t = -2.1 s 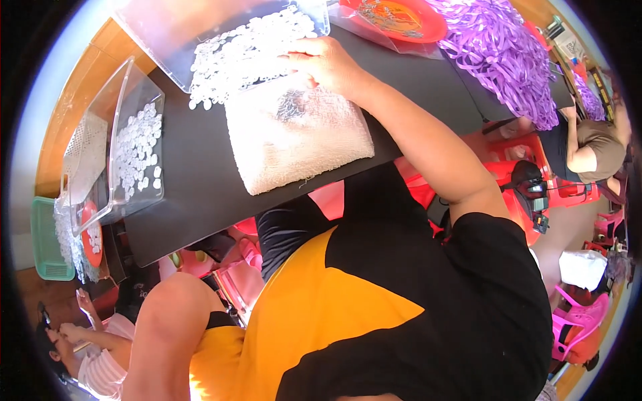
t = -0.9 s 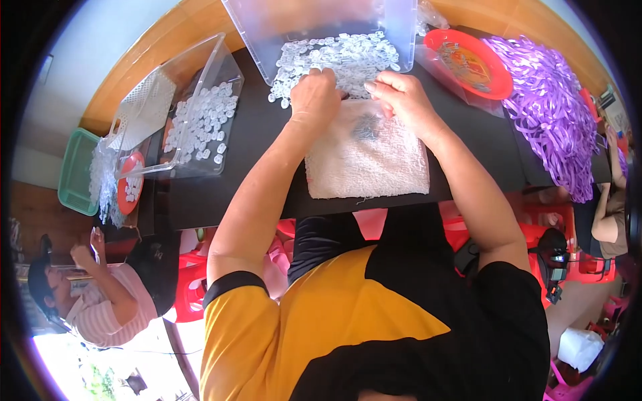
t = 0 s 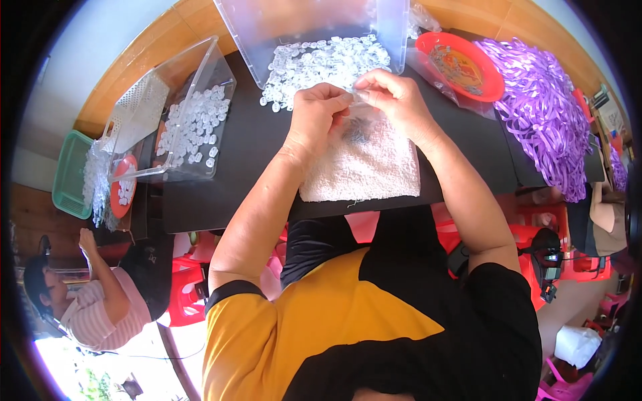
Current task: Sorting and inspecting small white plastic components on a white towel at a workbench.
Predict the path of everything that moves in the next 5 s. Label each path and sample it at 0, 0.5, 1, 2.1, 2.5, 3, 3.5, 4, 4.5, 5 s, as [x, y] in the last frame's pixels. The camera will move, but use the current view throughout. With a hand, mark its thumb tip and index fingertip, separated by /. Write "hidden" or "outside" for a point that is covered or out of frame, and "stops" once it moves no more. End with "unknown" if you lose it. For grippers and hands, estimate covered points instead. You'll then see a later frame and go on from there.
left hand: [347, 95]/[348, 100] [327, 99]/[317, 95] [323, 101]/[317, 100] [326, 105]/[325, 101] [323, 107]/[319, 102] [323, 105]/[318, 101] [324, 97]/[316, 94] [339, 100]/[336, 95] [341, 99]/[344, 94] [345, 100]/[348, 94]
right hand: [363, 94]/[361, 90] [359, 107]/[353, 98] [370, 102]/[372, 97] [372, 106]/[371, 105] [365, 112]/[368, 112] [365, 112]/[365, 111] [355, 125]/[351, 119] [357, 122]/[352, 118] [359, 108]/[356, 104] [361, 102]/[358, 97]

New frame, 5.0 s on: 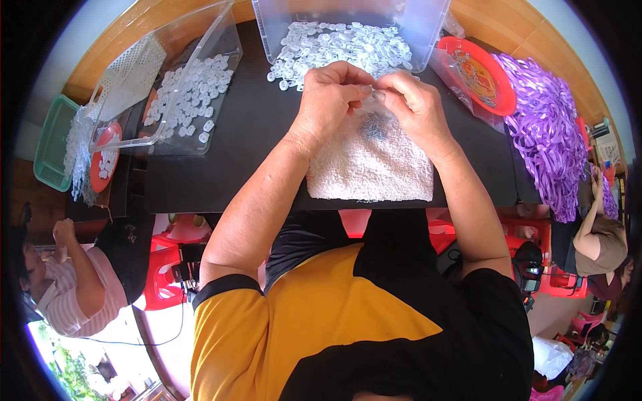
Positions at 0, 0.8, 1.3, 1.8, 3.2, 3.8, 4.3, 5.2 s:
small translucent white plastic piece: hidden [372, 97] [401, 110] stops
left hand: [366, 89]/[370, 83] [367, 86]/[369, 80] [370, 86]/[370, 83] [346, 73]/[348, 72] [372, 91]/[373, 88] [379, 89]/[377, 92] [381, 85]/[379, 92] [374, 86]/[373, 91]
right hand: [383, 94]/[381, 88] [375, 104]/[378, 89] [380, 96]/[384, 92] [393, 98]/[393, 94] [390, 92]/[388, 89] [390, 93]/[387, 94] [389, 88]/[388, 90] [405, 144]/[398, 140]

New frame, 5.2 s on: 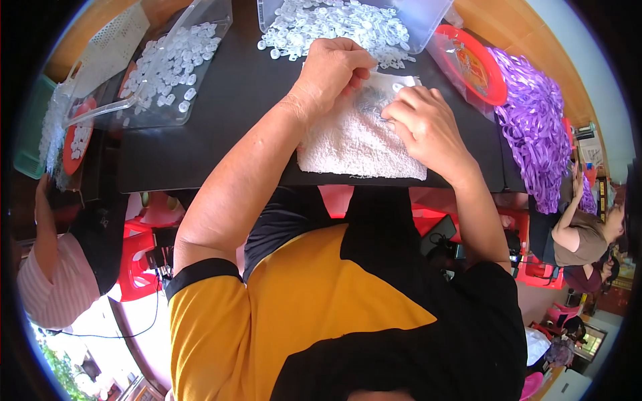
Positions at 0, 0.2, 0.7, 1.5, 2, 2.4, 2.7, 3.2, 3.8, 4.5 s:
small translucent white plastic piece: [374, 65] [374, 67] [375, 70] [379, 72] [378, 72] [377, 73] [378, 73] [380, 75] [370, 53] [363, 49]
left hand: [373, 61]/[371, 67] [374, 62]/[371, 68] [376, 64]/[372, 73] [378, 68]/[373, 74] [378, 69]/[373, 74] [374, 71]/[372, 75] [378, 72]/[374, 75] [377, 73]/[373, 76] [365, 52]/[370, 53] [359, 45]/[362, 48]
right hand: [399, 122]/[392, 118] [401, 129]/[395, 127] [402, 108]/[399, 106] [390, 101]/[386, 98] [396, 101]/[394, 98] [391, 98]/[389, 96] [407, 105]/[404, 101] [406, 113]/[402, 110] [363, 91]/[365, 87] [373, 60]/[378, 58]

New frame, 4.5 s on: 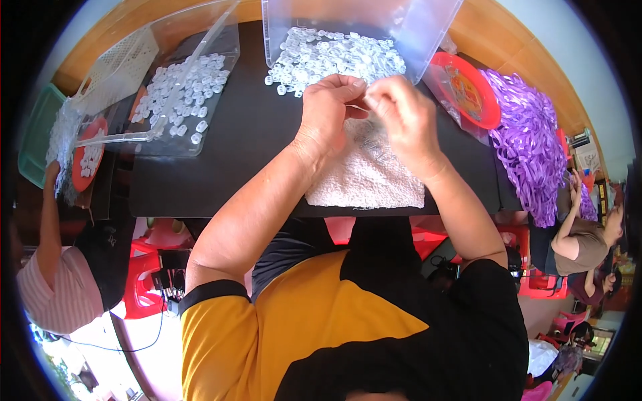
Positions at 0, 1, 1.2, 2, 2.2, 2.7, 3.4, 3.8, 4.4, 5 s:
small translucent white plastic piece: [363, 85] [372, 92] [372, 92] [369, 94] [372, 94] [369, 99] [373, 98] [373, 99] [361, 87] hidden
left hand: [359, 82]/[362, 84] [371, 91]/[371, 95] [371, 91]/[372, 96] [365, 92]/[368, 96] [369, 93]/[373, 97] [371, 99]/[371, 105] [370, 96]/[369, 103] [372, 99]/[369, 104] [361, 87]/[359, 92] [364, 90]/[363, 94]
right hand: [373, 97]/[377, 96] [385, 93]/[389, 91] [385, 94]/[388, 91] [379, 95]/[380, 96] [382, 94]/[383, 95] [379, 98]/[379, 98] [381, 95]/[382, 91] [380, 97]/[380, 95] [411, 83]/[410, 85] [397, 118]/[400, 116]

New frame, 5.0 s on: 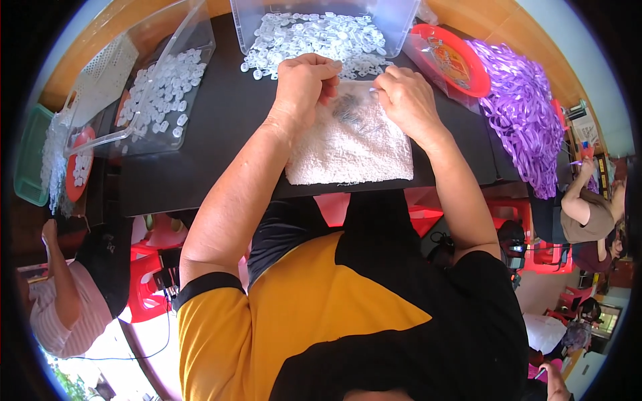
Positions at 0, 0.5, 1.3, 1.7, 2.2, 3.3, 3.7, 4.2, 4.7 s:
small translucent white plastic piece: [374, 90] [370, 57] [368, 65] [368, 65] [363, 70] stops
left hand: [339, 65]/[339, 69] [340, 67]/[340, 72] [349, 71]/[347, 78] [348, 71]/[347, 77] [352, 73]/[351, 79] [357, 68]/[351, 78] [358, 68]/[354, 72] [359, 68]/[355, 74] [358, 68]/[354, 80]
right hand: [379, 91]/[382, 88] [373, 56]/[367, 63] [365, 63]/[363, 71] [364, 65]/[362, 72] [361, 69]/[360, 77] [368, 68]/[359, 80] stops

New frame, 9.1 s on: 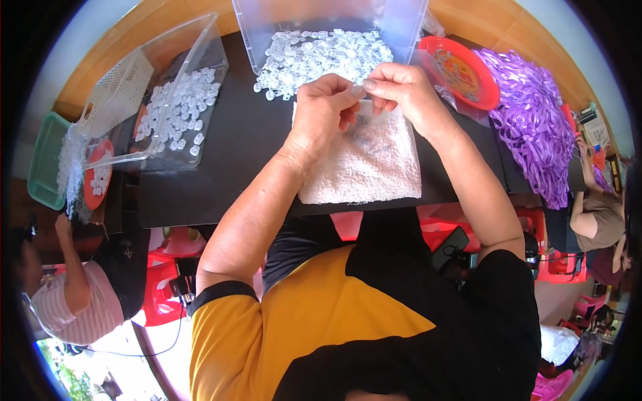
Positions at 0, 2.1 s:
right hand: [369, 82]/[368, 92] [367, 95]/[366, 100]

